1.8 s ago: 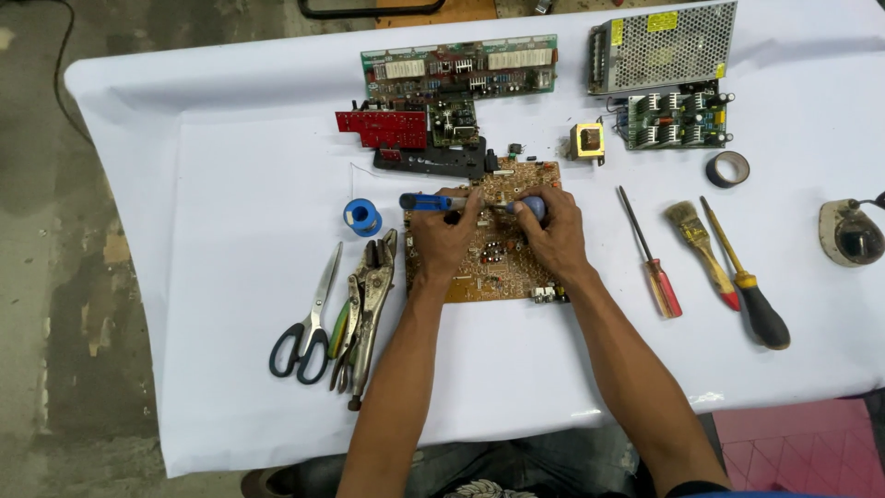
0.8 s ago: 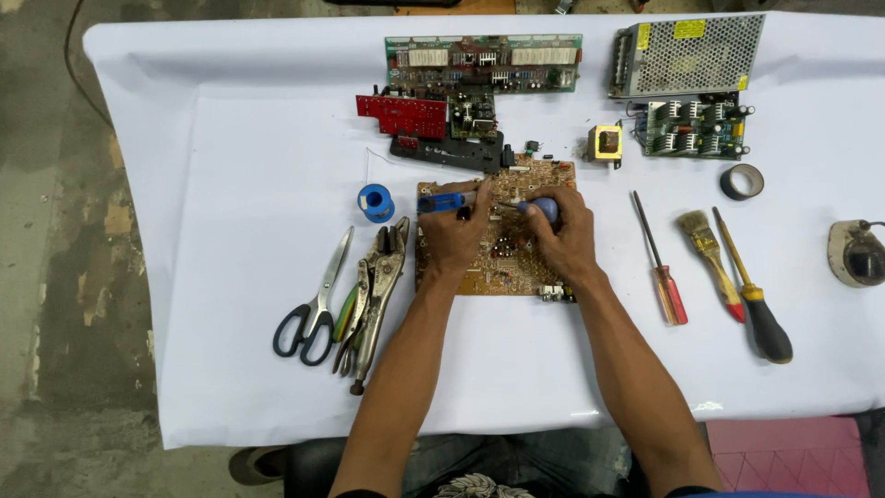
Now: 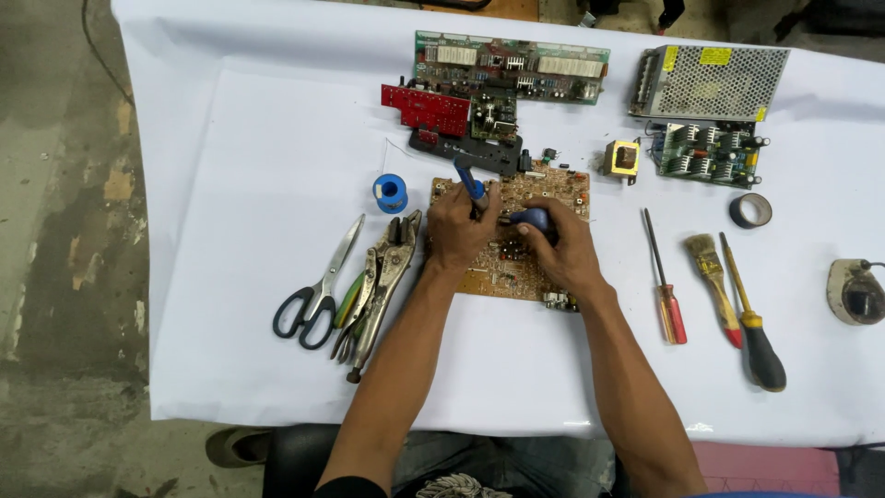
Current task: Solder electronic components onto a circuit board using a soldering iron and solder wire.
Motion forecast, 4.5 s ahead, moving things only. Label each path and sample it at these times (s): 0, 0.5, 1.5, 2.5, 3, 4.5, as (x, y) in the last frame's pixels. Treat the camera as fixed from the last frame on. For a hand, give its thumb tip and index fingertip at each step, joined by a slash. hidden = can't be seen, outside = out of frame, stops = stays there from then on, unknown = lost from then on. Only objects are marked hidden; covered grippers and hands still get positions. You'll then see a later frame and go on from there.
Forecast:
blue and silver desoldering pump: (473, 185) (464, 217) (492, 220) (473, 217) (469, 221) (478, 223)
soldering tool with rounded blue handle: (528, 219) (536, 214) (560, 210) (549, 210) (548, 210) (555, 206)
left hand: (498, 188)/(487, 205) (505, 200)/(495, 198) (519, 211)/(499, 207) (508, 207)/(487, 205) (504, 208)/(488, 208) (513, 206)/(502, 206)
right hand: (518, 226)/(525, 204) (524, 222)/(531, 201) (552, 211)/(559, 195) (542, 215)/(549, 198) (541, 213)/(549, 196) (548, 209)/(556, 192)

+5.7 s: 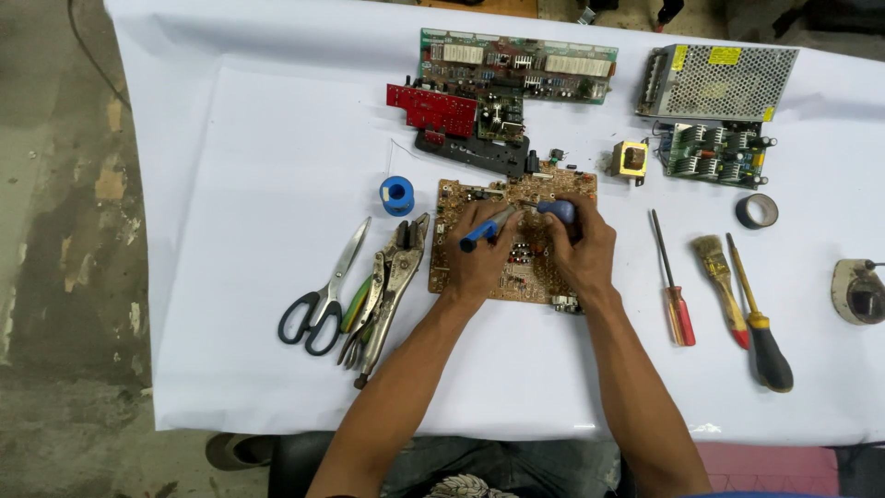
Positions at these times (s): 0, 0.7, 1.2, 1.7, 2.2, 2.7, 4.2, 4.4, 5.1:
blue and silver desoldering pump: (488, 228) (480, 230) (486, 226) (486, 225) (486, 225) (485, 226) (500, 240) stops

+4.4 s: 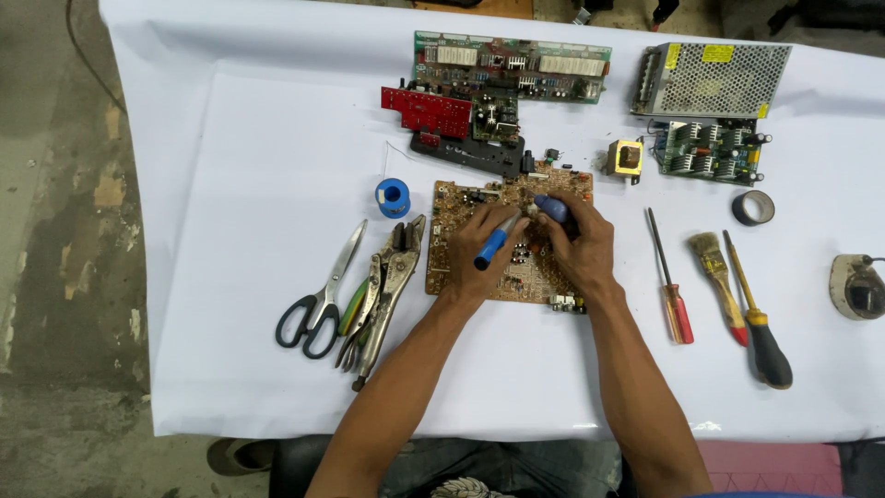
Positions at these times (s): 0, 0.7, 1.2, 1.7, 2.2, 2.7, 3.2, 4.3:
blue and silver desoldering pump: (498, 239) (499, 241) (500, 241) (497, 239) (496, 238) (493, 238) (477, 180) (478, 194)
left hand: (527, 221)/(518, 213) (528, 220)/(517, 212) (527, 219)/(516, 211) (528, 218)/(516, 211) (527, 218)/(517, 211) (524, 213)/(515, 206) (515, 182)/(500, 179) (517, 183)/(505, 184)

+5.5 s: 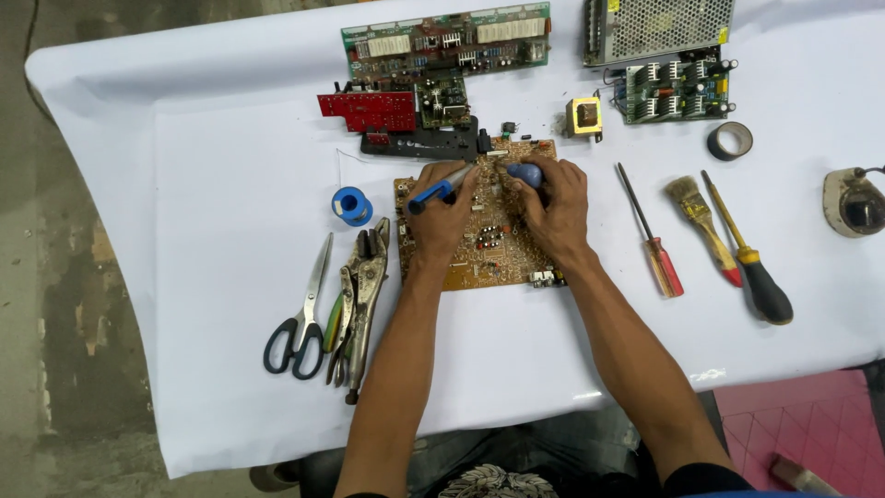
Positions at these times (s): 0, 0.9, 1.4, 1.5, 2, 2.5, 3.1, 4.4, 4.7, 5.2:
blue and silver desoldering pump: (441, 188) (439, 190) (437, 190) (439, 190) (437, 192) (435, 187) (429, 184) (440, 186) (456, 199) (439, 194)
soldering tool with rounded blue handle: (523, 173) (519, 174) (516, 178) (514, 178) (517, 177) (518, 186) (513, 189) (511, 192) (517, 186) (516, 185)
left hand: (478, 171)/(465, 168) (478, 172)/(467, 172) (473, 171)/(462, 172) (474, 171)/(464, 174) (479, 173)/(467, 179) (468, 174)/(460, 183) (466, 174)/(456, 185) (478, 184)/(465, 194) stops
right hand: (514, 183)/(526, 161) (509, 187)/(521, 162) (506, 189)/(516, 165) (505, 191)/(516, 166) (506, 188)/(518, 165) (503, 194)/(513, 173) (502, 196)/(509, 178) (500, 199)/(508, 181) (505, 191)/(512, 173) (506, 191)/(512, 173)

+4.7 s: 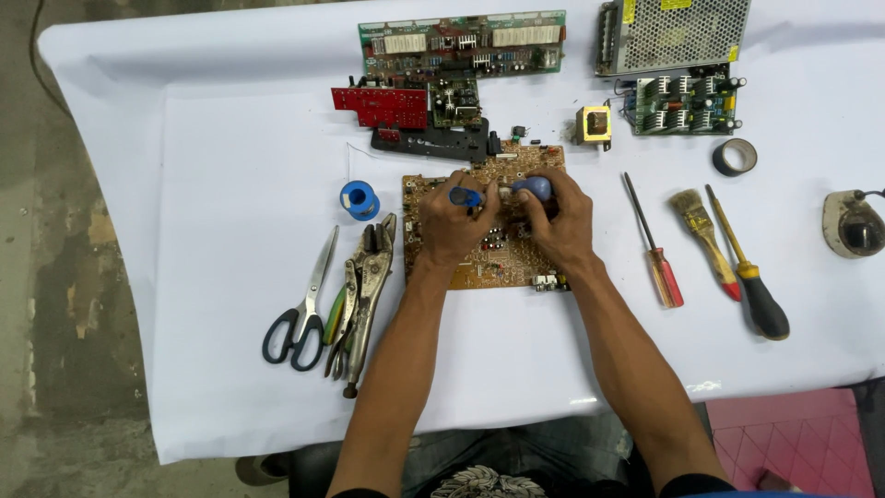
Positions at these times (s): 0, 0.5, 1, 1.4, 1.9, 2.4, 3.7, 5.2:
blue and silver desoldering pump: (470, 198) (453, 192) (458, 188) (449, 178) (443, 200) (454, 187) (452, 183) (443, 192)
left hand: (491, 182)/(482, 198) (484, 181)/(475, 198) (488, 179)/(475, 193) (484, 177)/(471, 195) (479, 175)/(469, 189) (498, 185)/(476, 191) (493, 184)/(473, 195) (479, 171)/(464, 181)

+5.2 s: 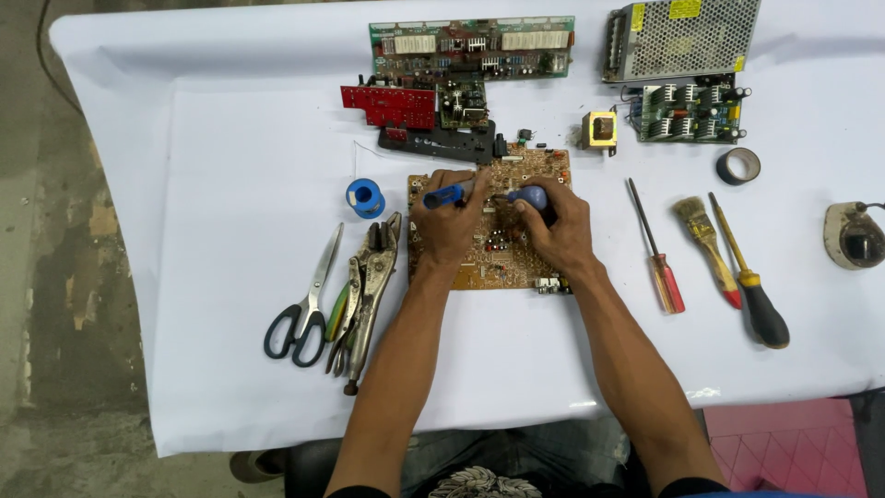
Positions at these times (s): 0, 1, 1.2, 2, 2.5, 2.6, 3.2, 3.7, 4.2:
soldering tool with rounded blue handle: (527, 196) (536, 184) (534, 190) (550, 185) (551, 192) (552, 192) (552, 196) (543, 204) (535, 193)
left hand: (488, 173)/(473, 183) (491, 173)/(473, 184) (494, 173)/(481, 182) (501, 184)/(483, 184) (504, 182)/(485, 183) (511, 187)/(488, 189) (505, 187)/(485, 187) (505, 185)/(487, 190) (498, 183)/(480, 191)
right hand: (515, 203)/(522, 185) (523, 190)/(534, 172) (521, 195)/(531, 178) (543, 182)/(547, 175) (537, 192)/(547, 181) (538, 194)/(548, 182) (537, 196)/(546, 187) (527, 204)/(536, 193) (524, 199)/(532, 180)

